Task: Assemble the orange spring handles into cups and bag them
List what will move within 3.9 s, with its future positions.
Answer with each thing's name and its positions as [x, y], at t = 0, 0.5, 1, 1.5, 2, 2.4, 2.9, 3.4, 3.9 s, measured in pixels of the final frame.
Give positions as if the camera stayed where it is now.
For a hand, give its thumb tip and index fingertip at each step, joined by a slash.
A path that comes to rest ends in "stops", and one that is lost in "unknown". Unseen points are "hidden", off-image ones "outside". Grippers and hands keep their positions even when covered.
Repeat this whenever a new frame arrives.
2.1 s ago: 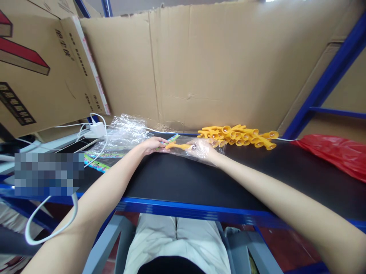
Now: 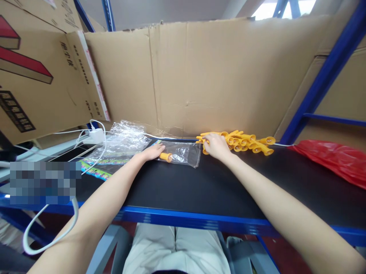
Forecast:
clear plastic bag with colorful header: [176, 152] [175, 152] [175, 152] [173, 151] [175, 156] [180, 159] stops
orange plastic handle with cup: [202, 139] [202, 140] [205, 140] [204, 150] [186, 155] [180, 152] [183, 154] [181, 152] [178, 151]
left hand: [165, 147]/[166, 149] [164, 146]/[164, 149] [164, 146]/[163, 147] [163, 146]/[163, 150] [166, 149]/[166, 148] [172, 154]/[173, 149] [169, 143]/[173, 147] [171, 142]/[176, 145] [174, 146]/[176, 147]
right hand: [205, 142]/[202, 141] [207, 148]/[205, 143] [206, 145]/[207, 141] [207, 154]/[207, 152] [188, 159]/[184, 157] [185, 156]/[180, 153] [188, 164]/[192, 160] [182, 159]/[184, 147] [188, 159]/[183, 150]

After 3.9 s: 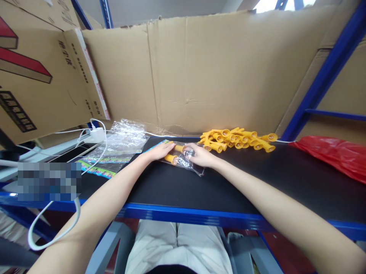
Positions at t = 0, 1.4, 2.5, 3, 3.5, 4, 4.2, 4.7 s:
clear plastic bag with colorful header: [180, 156] [174, 150] [174, 152] [176, 155] [180, 155] [181, 154] stops
orange plastic handle with cup: [179, 148] [170, 145] [172, 146] [172, 151] [174, 151] [177, 148] [177, 148] [174, 147]
orange plastic handle with cup: [214, 145] [203, 141] [192, 150] [193, 150] [188, 151] [184, 147] [185, 147] [181, 145]
left hand: [175, 144]/[176, 145] [166, 146]/[168, 142] [169, 146]/[170, 143] [173, 146]/[173, 150] [173, 144]/[173, 142] [173, 144]/[173, 141] [172, 142]/[171, 139] [167, 145]/[168, 143]
right hand: [189, 157]/[184, 148] [206, 142]/[199, 140] [199, 153]/[201, 154] [200, 153]/[201, 154] [195, 153]/[195, 155] [191, 151]/[190, 147] [191, 152]/[192, 150] [190, 153]/[187, 150]

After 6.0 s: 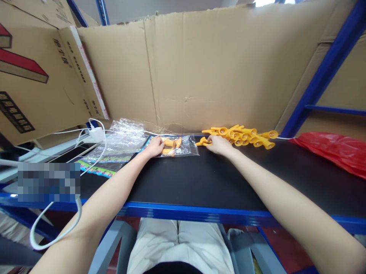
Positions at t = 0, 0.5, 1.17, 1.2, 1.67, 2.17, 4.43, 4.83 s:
orange plastic handle with cup: [204, 142] [208, 153] [208, 155] [208, 155] [210, 148] [210, 147] [187, 148] [185, 149]
right hand: [206, 145]/[207, 142] [206, 147]/[200, 146] [204, 152]/[204, 148] [204, 152]/[204, 148] [203, 143]/[201, 135] [205, 133]/[205, 133] [188, 153]/[184, 152] [188, 154]/[182, 150]

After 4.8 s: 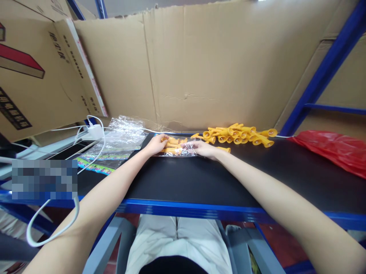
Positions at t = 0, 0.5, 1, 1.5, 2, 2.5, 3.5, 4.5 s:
orange plastic handle with cup: [184, 147] [184, 148] [183, 148] [181, 146] [174, 146] [174, 145] [179, 149] [182, 150]
orange plastic handle with cup: [222, 150] [222, 150] [222, 150] [222, 150] [211, 151] [208, 152] [198, 147] [193, 148]
right hand: [187, 152]/[181, 148] [186, 155]/[179, 150] [186, 154]/[180, 152] [190, 148]/[182, 146] [203, 148]/[204, 145] [212, 151]/[202, 149] [202, 148]/[204, 150] [194, 150]/[194, 151]

